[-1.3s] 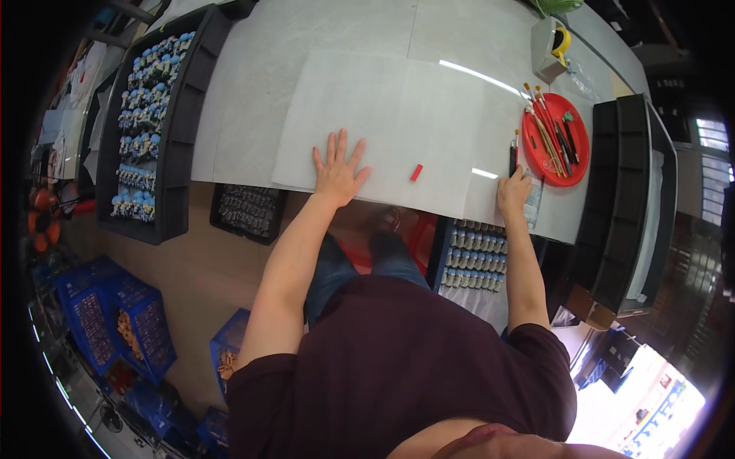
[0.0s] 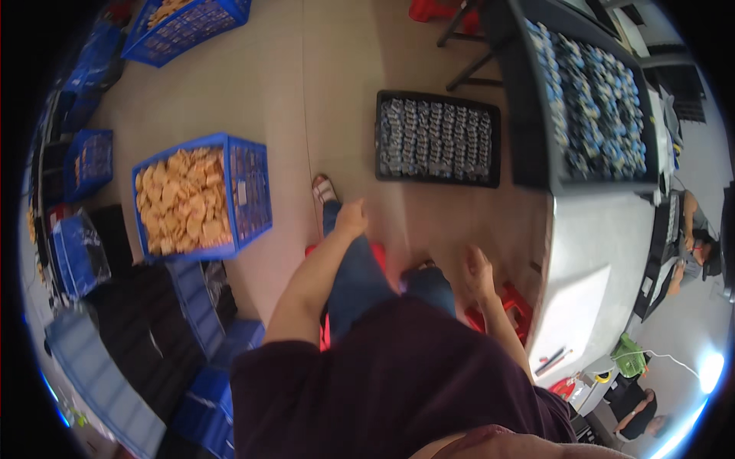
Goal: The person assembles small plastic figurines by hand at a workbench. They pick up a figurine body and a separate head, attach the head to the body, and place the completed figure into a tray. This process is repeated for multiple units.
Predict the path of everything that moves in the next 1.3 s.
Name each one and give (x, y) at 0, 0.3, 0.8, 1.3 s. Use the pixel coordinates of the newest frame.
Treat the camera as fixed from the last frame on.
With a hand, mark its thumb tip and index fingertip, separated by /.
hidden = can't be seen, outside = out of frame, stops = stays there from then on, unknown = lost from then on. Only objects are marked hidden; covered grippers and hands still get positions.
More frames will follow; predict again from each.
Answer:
black tray of blue-headed figurines: (438, 139) (438, 139) (424, 131) (427, 139)
left hand: (360, 215)/(362, 205) (362, 174)/(356, 166) (382, 151)/(377, 147) (364, 139)/(363, 136)
right hand: (468, 258)/(467, 246) (438, 245)/(440, 240) (466, 215)/(467, 209) (506, 163)/(513, 161)

